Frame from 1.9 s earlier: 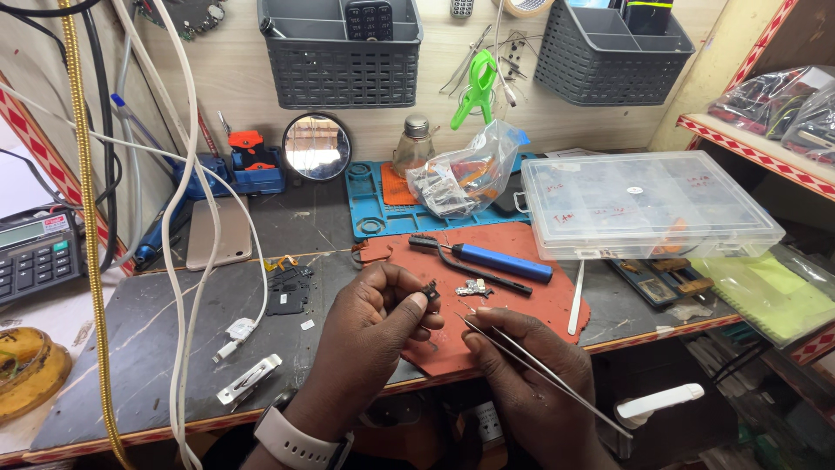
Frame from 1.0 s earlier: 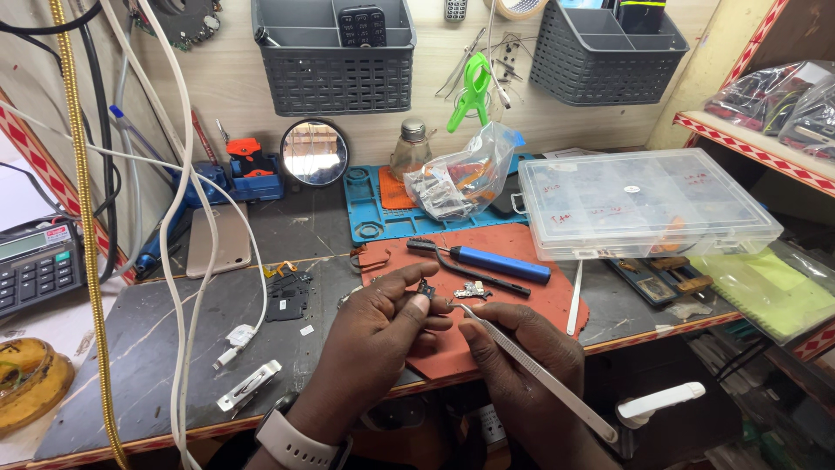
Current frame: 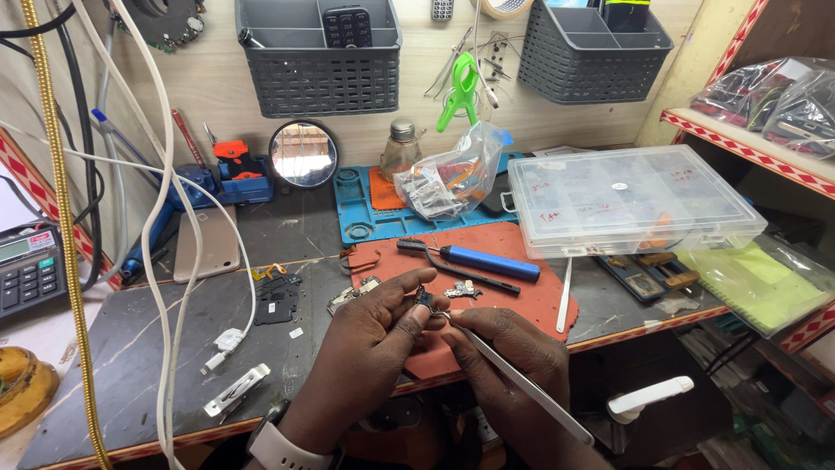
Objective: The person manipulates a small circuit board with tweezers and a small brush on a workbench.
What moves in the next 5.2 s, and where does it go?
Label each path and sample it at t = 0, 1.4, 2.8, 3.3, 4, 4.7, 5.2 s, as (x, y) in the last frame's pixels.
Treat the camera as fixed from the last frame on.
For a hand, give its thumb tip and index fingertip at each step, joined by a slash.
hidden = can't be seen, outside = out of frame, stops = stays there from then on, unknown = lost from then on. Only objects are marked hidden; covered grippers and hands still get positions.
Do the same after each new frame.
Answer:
metal tweezers: (517, 376) (518, 379) (531, 364) (515, 359) (515, 353) (524, 349) (536, 349)
small blue circuit board: (425, 300) (427, 300) (445, 312) (447, 315) (446, 310) (450, 315) (449, 316)
left hand: (422, 309)/(431, 272) (420, 304)/(424, 302) (435, 323)/(437, 315) (439, 328)/(437, 321) (438, 321)/(436, 316) (441, 326)/(440, 316) (442, 327)/(439, 319)

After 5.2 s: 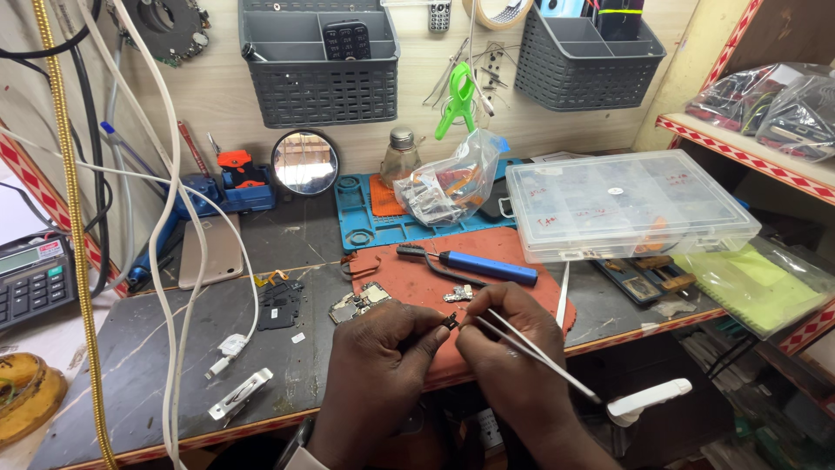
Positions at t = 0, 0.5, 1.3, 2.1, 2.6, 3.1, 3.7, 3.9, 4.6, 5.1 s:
metal tweezers: (536, 352) (567, 322) (535, 348) (576, 357) (576, 361) (566, 369) (546, 354) (554, 351) (533, 388) (546, 381)
small blue circuit board: (450, 321) (433, 306) (444, 321) (451, 330) (437, 333) (437, 337) stops
left hand: (443, 332)/(440, 324) (424, 313)/(428, 313) (436, 329)/(437, 321) (449, 332)/(444, 322) (427, 349)/(423, 319) (423, 345)/(425, 323) (420, 341)/(422, 322) (419, 340)/(423, 319) (429, 360)/(420, 354) (421, 348)/(407, 349)
right hand: (464, 331)/(467, 319) (498, 299)/(490, 287) (455, 329)/(452, 319) (503, 325)/(508, 309) (500, 338)/(504, 325) (496, 355)/(501, 336) (484, 363)/(484, 345) (491, 358)/(489, 343) (469, 392)/(463, 365) (488, 378)/(483, 363)

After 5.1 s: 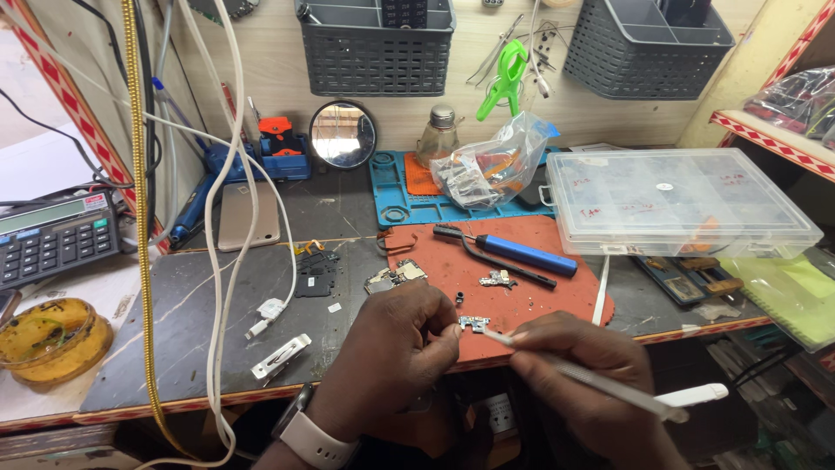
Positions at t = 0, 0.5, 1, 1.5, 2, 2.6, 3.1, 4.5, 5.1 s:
metal tweezers: (583, 375) (578, 374) (585, 350) (590, 356) (574, 356) (556, 361) (558, 362) (546, 229) (573, 252)
small black brush: (492, 261) (492, 261) (492, 261) (492, 261) (492, 261) (492, 261) (492, 261) (491, 258) (575, 263)
left hand: (458, 331)/(442, 330) (458, 331)/(451, 330) (457, 333)/(443, 324) (452, 332)/(447, 314) (458, 332)/(449, 324) (456, 329)/(448, 325) (456, 329)/(448, 324) (456, 328)/(444, 325) (453, 323)/(446, 312)
right hand: (522, 366)/(518, 351) (522, 365)/(517, 345) (529, 341)/(528, 318) (535, 344)/(537, 327) (530, 346)/(524, 329) (518, 355)/(521, 338) (522, 350)/(525, 336) (529, 267)/(529, 253) (608, 301)/(607, 280)

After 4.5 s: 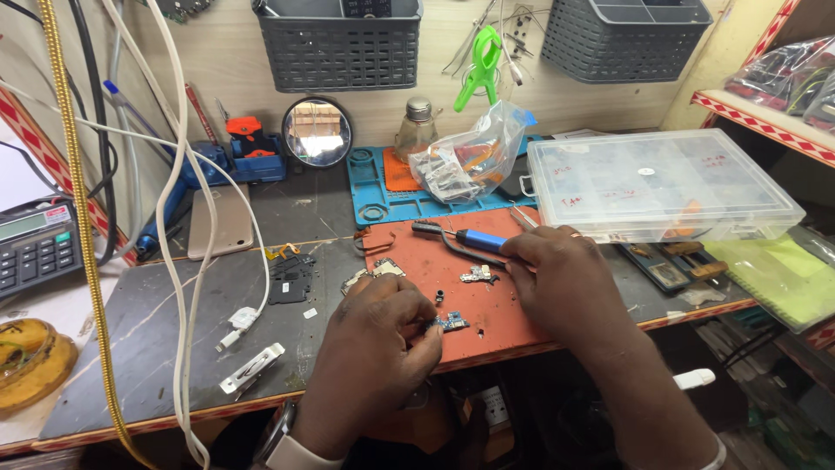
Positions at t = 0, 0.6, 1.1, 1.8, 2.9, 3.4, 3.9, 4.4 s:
metal tweezers: (526, 222) (553, 244) stops
small blue circuit board: (451, 322) (448, 316) (452, 328) (453, 339) (448, 329) (446, 323) (400, 346) (402, 319)
small black brush: (470, 255) (554, 256) (541, 343) (525, 373) (504, 384) (576, 345) (549, 351) (547, 356)
left hand: (435, 328)/(423, 326) (432, 323)/(425, 313) (435, 343)/(429, 335) (447, 354)/(445, 320) (415, 336)/(441, 315) (454, 344)/(437, 313) (427, 345)/(425, 336) (405, 329)/(404, 293)
right hand: (510, 261)/(510, 247) (589, 293)/(588, 272) (566, 379)/(563, 351) (533, 401)/(538, 376) (507, 414)/(515, 400) (587, 366)/(595, 347) (556, 367)/(560, 351) (552, 372)/(556, 354)

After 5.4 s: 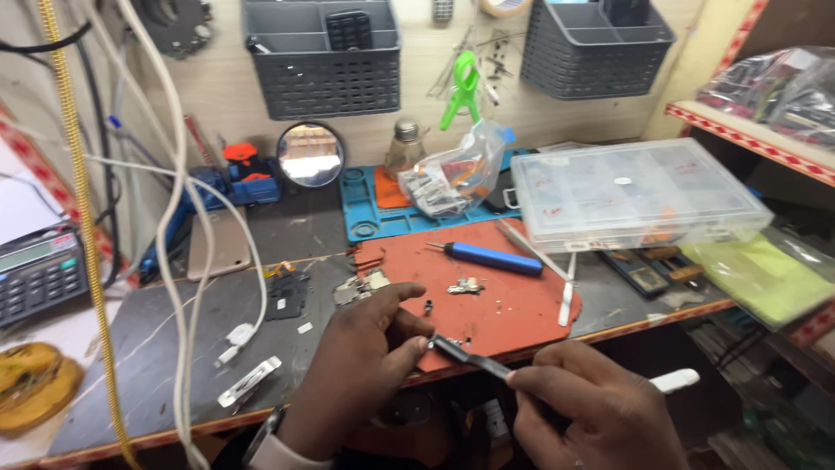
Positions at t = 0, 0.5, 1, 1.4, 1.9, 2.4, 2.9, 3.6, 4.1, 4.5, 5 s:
small black brush: (504, 373) (500, 374) (502, 371) (485, 389) (506, 380) (510, 362) (519, 350) (502, 342) (499, 347) (531, 317) (522, 323)
left hand: (421, 344)/(422, 287) (413, 343)/(416, 296) (413, 341)/(416, 296) (412, 342)/(415, 292) (416, 339)/(419, 293) (426, 343)/(420, 300) stops
right hand: (517, 400)/(514, 379) (516, 402)/(512, 382) (517, 397)/(517, 378) (506, 426)/(499, 401) (521, 407)/(521, 385) (527, 394)/(518, 362) (537, 378)/(529, 352) (518, 371)/(517, 354) (518, 373)/(515, 355) (550, 344)/(547, 328) (538, 344)/(537, 329)

